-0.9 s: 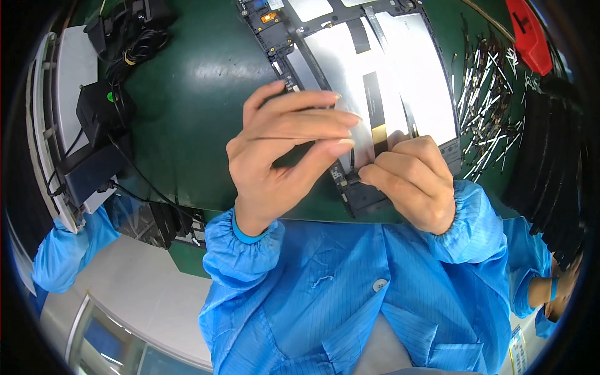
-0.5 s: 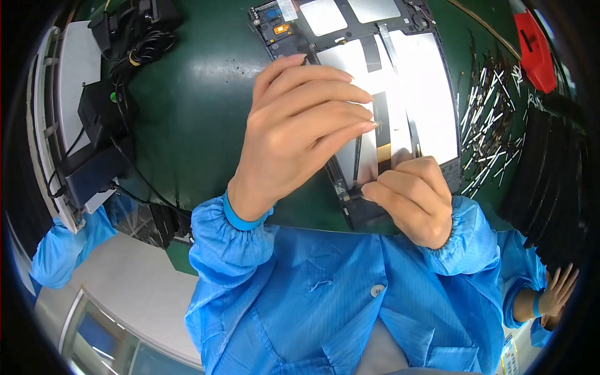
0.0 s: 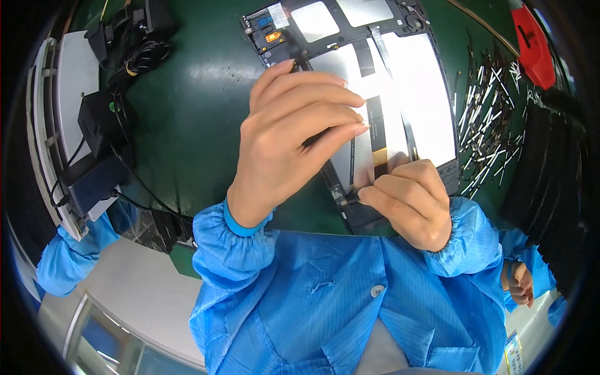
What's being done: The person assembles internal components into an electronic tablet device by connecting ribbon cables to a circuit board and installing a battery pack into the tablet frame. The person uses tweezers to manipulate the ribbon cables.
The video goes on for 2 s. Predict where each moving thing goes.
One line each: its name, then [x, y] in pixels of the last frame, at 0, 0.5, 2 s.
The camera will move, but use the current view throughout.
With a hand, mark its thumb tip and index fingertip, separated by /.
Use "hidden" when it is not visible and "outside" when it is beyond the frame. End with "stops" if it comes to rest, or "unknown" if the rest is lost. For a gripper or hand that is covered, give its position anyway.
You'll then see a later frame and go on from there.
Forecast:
thin black ribbon cable: [352, 159] [348, 155] [338, 156]
left hand: [351, 129]/[351, 124] [351, 131]/[354, 105] [324, 191]/[300, 155]
right hand: [380, 211]/[371, 188] [375, 208]/[370, 194] [431, 160]/[444, 116]

